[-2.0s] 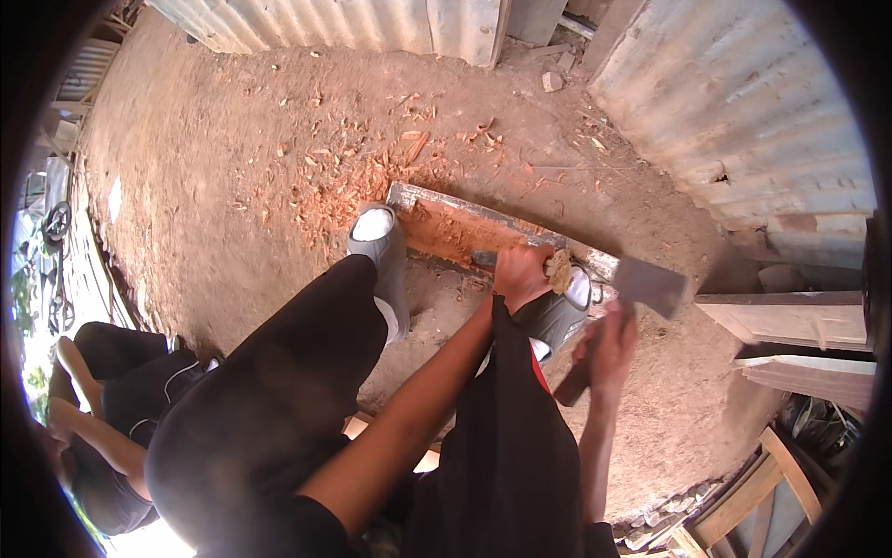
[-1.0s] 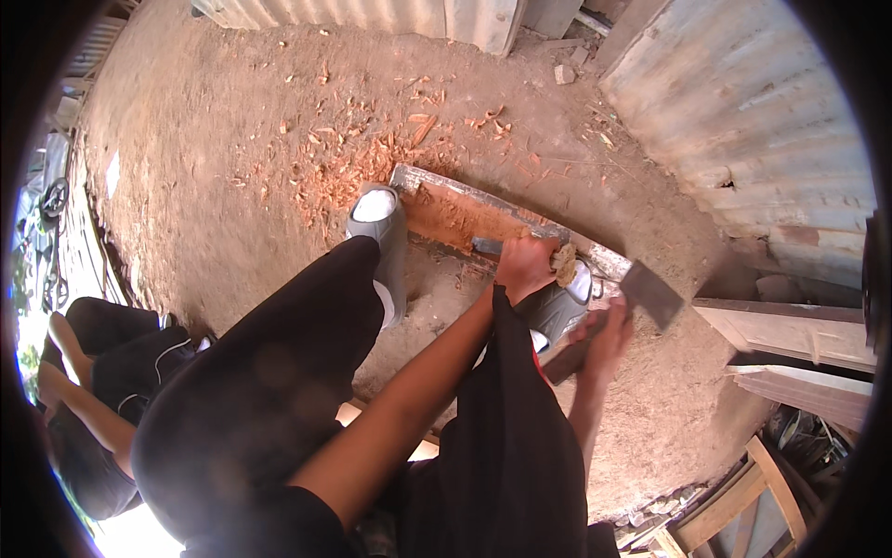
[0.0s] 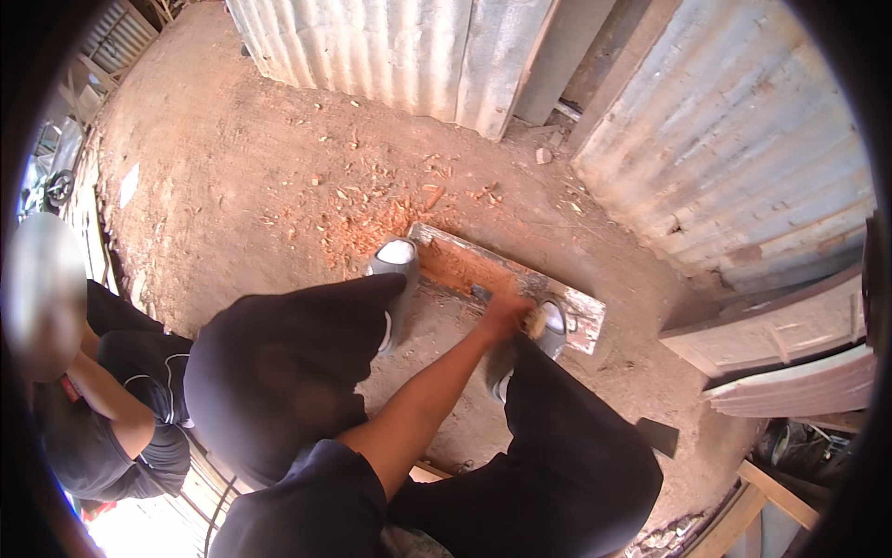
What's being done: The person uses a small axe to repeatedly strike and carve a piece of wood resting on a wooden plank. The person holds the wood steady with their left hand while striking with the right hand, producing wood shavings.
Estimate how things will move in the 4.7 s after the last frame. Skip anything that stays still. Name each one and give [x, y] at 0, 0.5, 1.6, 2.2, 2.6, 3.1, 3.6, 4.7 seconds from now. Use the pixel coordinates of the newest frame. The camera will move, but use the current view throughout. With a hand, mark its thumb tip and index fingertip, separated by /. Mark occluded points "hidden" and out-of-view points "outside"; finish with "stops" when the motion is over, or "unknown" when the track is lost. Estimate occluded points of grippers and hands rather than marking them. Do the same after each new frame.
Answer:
small axe with dark handle: [655, 439] [775, 435] [652, 276] [583, 302] [613, 314] [570, 332] [582, 335] [579, 348]
chisel with frayed wooden handle: [507, 310] [524, 287] [514, 287] [514, 312] [517, 310] [507, 308] stops
left hand: [527, 318]/[525, 309] [534, 305]/[534, 287] [524, 308]/[537, 296] [528, 330]/[538, 317] [531, 324]/[537, 313] [528, 324]/[533, 310] [526, 328]/[532, 315] [512, 333]/[532, 318]
right hand: [647, 449]/[628, 450] [778, 445]/[762, 419] [641, 285]/[633, 279] [574, 311]/[569, 313] [597, 318]/[592, 321] [563, 340]/[561, 349] [568, 337]/[564, 342] [571, 350]/[562, 358]

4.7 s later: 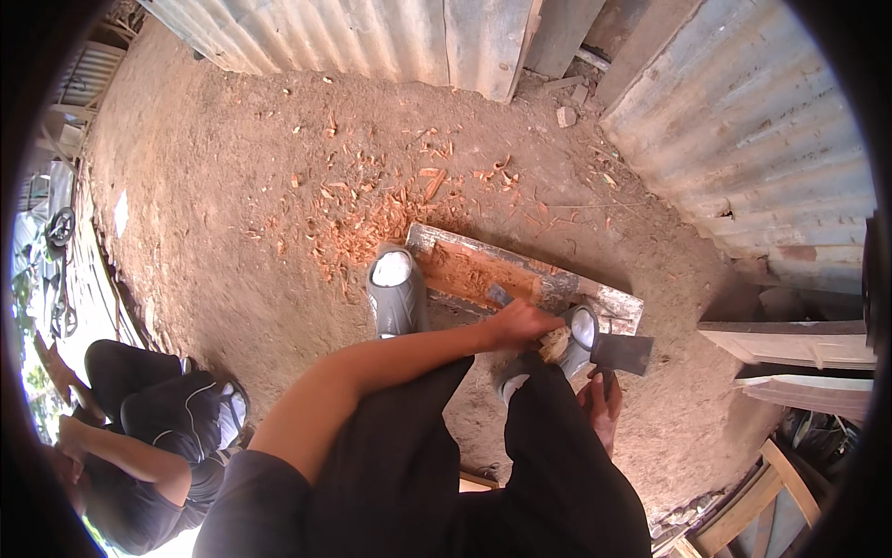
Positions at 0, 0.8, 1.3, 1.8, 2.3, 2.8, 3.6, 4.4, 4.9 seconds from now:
small axe with dark handle: [610, 367] [593, 356] [610, 356] [601, 353] [622, 362] [594, 341] [772, 205] [755, 256] [654, 269]
chisel with frayed wooden handle: [525, 319] [524, 305] [523, 309] [513, 304] [519, 297] [511, 295] [633, 141] [572, 293] [569, 208]
left hand: [537, 342]/[559, 327] [544, 325]/[558, 309] [532, 328]/[558, 311] [525, 321]/[543, 306] [529, 311]/[546, 292] [529, 314]/[540, 296] [627, 199]/[642, 167] [562, 312]/[576, 292] [561, 249]/[568, 225]
right hand: [601, 373]/[591, 375] [584, 363]/[591, 355] [583, 360]/[586, 353] [575, 359]/[582, 353] [590, 359]/[591, 356] [577, 354]/[582, 349] [783, 172]/[779, 183] [768, 232]/[754, 233] [651, 283]/[635, 297]

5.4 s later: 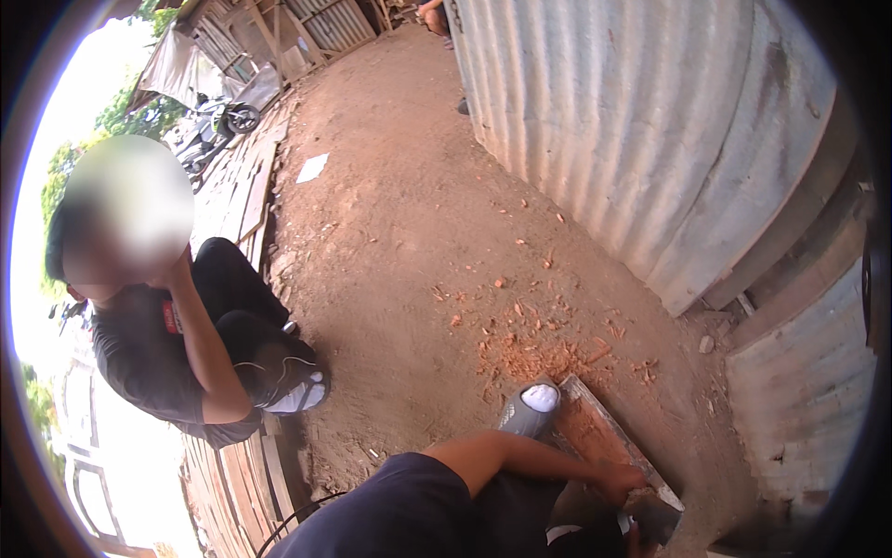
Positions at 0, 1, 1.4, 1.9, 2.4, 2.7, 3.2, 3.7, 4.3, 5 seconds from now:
small axe with dark handle: [647, 525] [647, 543] [656, 544] [648, 538] [642, 531] [649, 531] [659, 544] [653, 531] [654, 532] [659, 536]
left hand: [627, 511]/[638, 500] [619, 504]/[633, 496] [627, 500]/[641, 492] [629, 498]/[639, 491] [625, 497]/[649, 490] [629, 499]/[647, 491] [632, 500]/[649, 489] [635, 499]/[649, 489] [633, 497]/[643, 487] [632, 491]/[643, 481]
right hand: [649, 509]/[642, 509] [635, 536]/[632, 534] [647, 529]/[637, 531] [640, 529]/[629, 536] [642, 526]/[633, 533] [648, 523]/[634, 532] stops

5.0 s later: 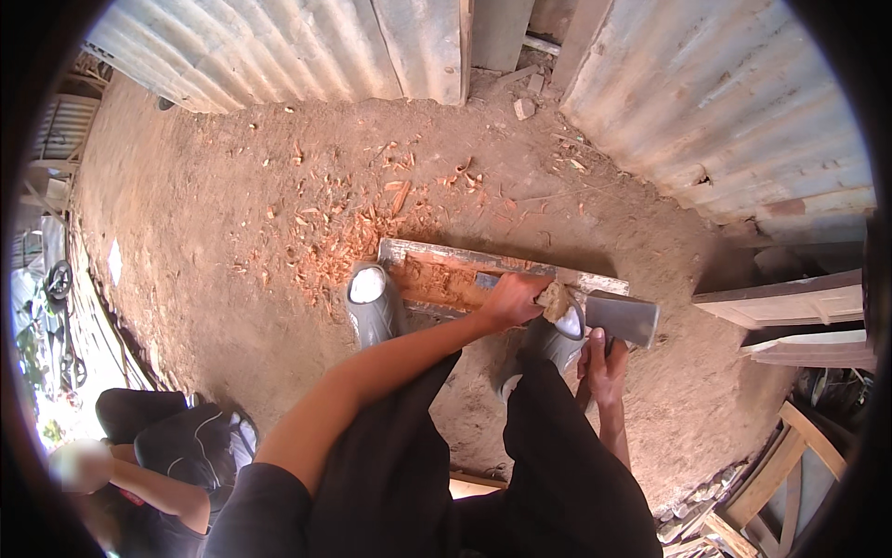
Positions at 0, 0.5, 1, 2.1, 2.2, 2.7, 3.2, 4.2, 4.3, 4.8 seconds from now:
small axe with dark handle: [610, 336] [599, 328] [611, 342] [600, 331] [616, 338] [601, 325] [629, 325] [615, 338] [606, 338] [606, 332]
right hand: [590, 329]/[583, 344] [589, 323]/[585, 340] [595, 329]/[584, 348] [590, 327]/[583, 343] [594, 329]/[585, 342] [593, 323]/[589, 342] [614, 316]/[606, 335] [588, 330]/[584, 346] [585, 332]/[581, 348] [594, 328]/[588, 350]

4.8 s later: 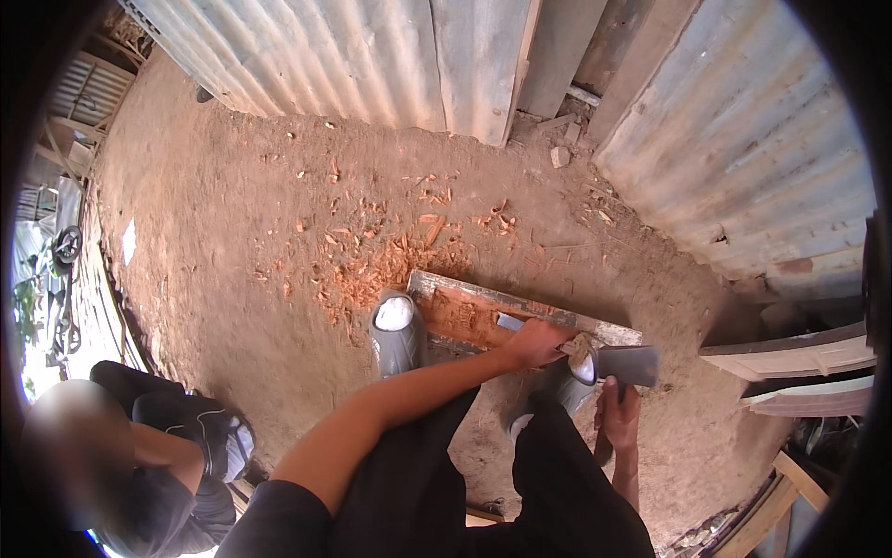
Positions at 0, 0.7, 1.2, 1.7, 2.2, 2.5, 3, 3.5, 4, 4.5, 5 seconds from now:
small axe with dark handle: [622, 381] [616, 385] [621, 388] [608, 381] [610, 381] [607, 380] [625, 382] [608, 389] [627, 391] [608, 383] [604, 380]
right hand: [611, 376]/[602, 397] [607, 378]/[599, 396] [611, 378]/[597, 397] [601, 373]/[594, 396] [596, 378]/[592, 391] [613, 377]/[592, 385] [616, 381]/[600, 394] [595, 395]/[611, 376] [616, 383]/[597, 402] [606, 373]/[590, 400] [605, 372]/[592, 392]

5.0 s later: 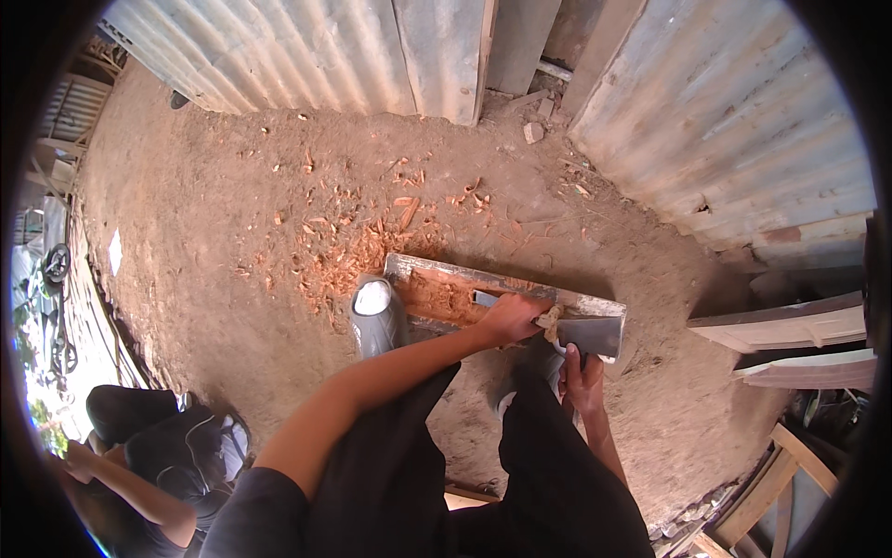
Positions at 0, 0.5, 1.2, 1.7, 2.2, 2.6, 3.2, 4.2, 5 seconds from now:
small axe with dark handle: [584, 352] [601, 346] [612, 358] [581, 355] [593, 350] [601, 347] [592, 342] [590, 328] [597, 349]
chisel with frayed wooden handle: [517, 311] [517, 313] [516, 314] [513, 314] [511, 315] [509, 313] [509, 307] [506, 309] [498, 314]
left hand: [539, 328]/[550, 305] [536, 329]/[546, 310] [533, 331]/[539, 314] [536, 331]/[543, 312] [528, 331]/[543, 310] [526, 330]/[539, 309] [527, 321]/[535, 301] [526, 323]/[537, 302] [523, 329]/[523, 317]
right hand: [584, 344]/[573, 364] [593, 335]/[582, 358] [592, 347]/[577, 363] [571, 345]/[568, 363] [588, 343]/[577, 361] [591, 340]/[581, 359] [585, 334]/[574, 355] [583, 323]/[583, 344] [587, 343]/[580, 361]

